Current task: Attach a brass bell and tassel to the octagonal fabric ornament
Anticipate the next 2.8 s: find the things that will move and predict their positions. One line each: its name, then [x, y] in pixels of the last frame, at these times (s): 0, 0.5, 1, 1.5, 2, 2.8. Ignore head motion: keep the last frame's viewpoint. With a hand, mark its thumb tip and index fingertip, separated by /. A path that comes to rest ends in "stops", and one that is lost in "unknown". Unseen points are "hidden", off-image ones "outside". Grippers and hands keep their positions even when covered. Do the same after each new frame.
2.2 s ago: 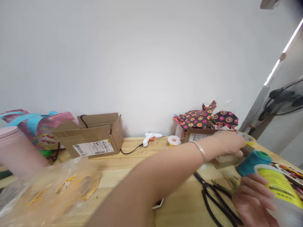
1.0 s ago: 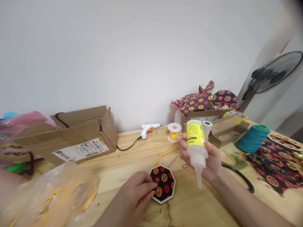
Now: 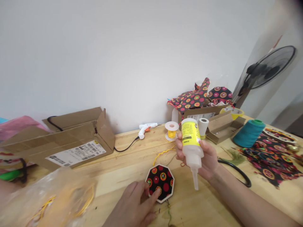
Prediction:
glue bottle with yellow label: [192, 144] [193, 143] [186, 146] [184, 147] [181, 149] [181, 153]
left hand: [148, 208]/[161, 189] [136, 191]/[143, 176] [125, 187]/[127, 190] [115, 196]/[113, 203] [112, 194]/[109, 198] [116, 194]/[115, 200]
right hand: [200, 142]/[181, 136] [200, 140]/[183, 135] [191, 141]/[178, 139] [188, 143]/[176, 140] [186, 147]/[174, 142] [187, 147]/[173, 144]

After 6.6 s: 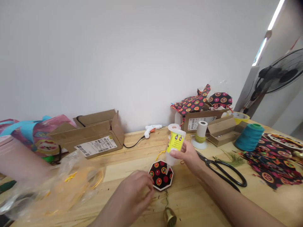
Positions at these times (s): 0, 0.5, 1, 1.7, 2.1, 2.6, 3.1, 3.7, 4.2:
glue bottle with yellow label: [175, 147] [169, 157] [170, 158] [170, 158] [170, 159] [176, 148] [178, 143] [180, 141] [181, 140]
left hand: [151, 189]/[156, 193] [159, 203]/[166, 199] [159, 204]/[165, 203] [159, 204]/[165, 202] [159, 204]/[167, 200] [158, 194]/[161, 198] [163, 176]/[169, 179] [164, 193]/[168, 179] [162, 190]/[166, 175]
right hand: [170, 153]/[171, 145] [162, 172]/[163, 162] [163, 174]/[163, 162] [163, 175]/[163, 162] [163, 175]/[163, 162] [167, 158]/[171, 148] [171, 152]/[174, 142] [173, 150]/[175, 141] [173, 148]/[177, 141]

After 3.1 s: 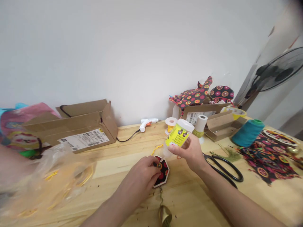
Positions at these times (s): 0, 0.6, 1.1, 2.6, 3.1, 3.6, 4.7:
octagonal fabric ornament with brass bell: [160, 171] [160, 171] [160, 171] [137, 178] [137, 177] [136, 177] [136, 163]
left hand: [158, 172]/[164, 174] [159, 189]/[163, 175] [156, 186]/[161, 171] [128, 184]/[110, 152] unknown
right hand: [168, 147]/[172, 136] [171, 145]/[173, 136] [172, 143]/[176, 136] [173, 133]/[173, 131] stops

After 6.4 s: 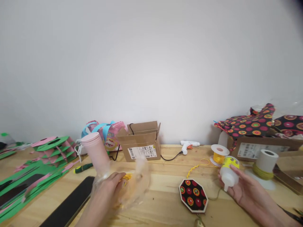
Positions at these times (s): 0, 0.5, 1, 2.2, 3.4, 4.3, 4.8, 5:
glue bottle with yellow label: [230, 173] [228, 170] [221, 167] [201, 165] [219, 157] stops
clear plastic bag with yellow cords: [127, 186] [127, 181] [127, 175] stops
right hand: [225, 171]/[226, 165] [226, 168]/[225, 164] [215, 166]/[216, 164] [193, 171]/[199, 167] [212, 157]/[214, 156] stops

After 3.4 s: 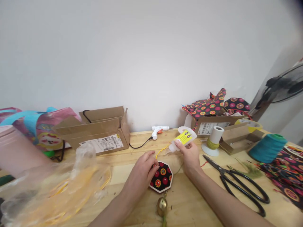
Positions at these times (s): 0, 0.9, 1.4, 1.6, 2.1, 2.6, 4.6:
left hand: [156, 165]/[159, 169] [160, 172]/[164, 163] [161, 173]/[165, 164] [156, 167]/[160, 154] [155, 191]/[153, 160] [166, 190]/[162, 151] [140, 201]/[132, 172]

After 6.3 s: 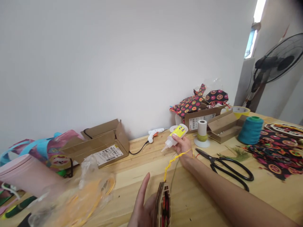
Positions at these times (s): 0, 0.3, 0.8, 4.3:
glue bottle with yellow label: [176, 136] [176, 136] [176, 135] [161, 151]
octagonal fabric ornament with brass bell: [164, 206] [157, 198] [154, 183] [149, 183]
left hand: [152, 218]/[148, 172] [151, 214]/[148, 168] [149, 201]/[150, 166] unknown
right hand: [173, 135]/[174, 133] [172, 135]/[174, 133] [172, 135]/[173, 133] [155, 157]/[159, 150]

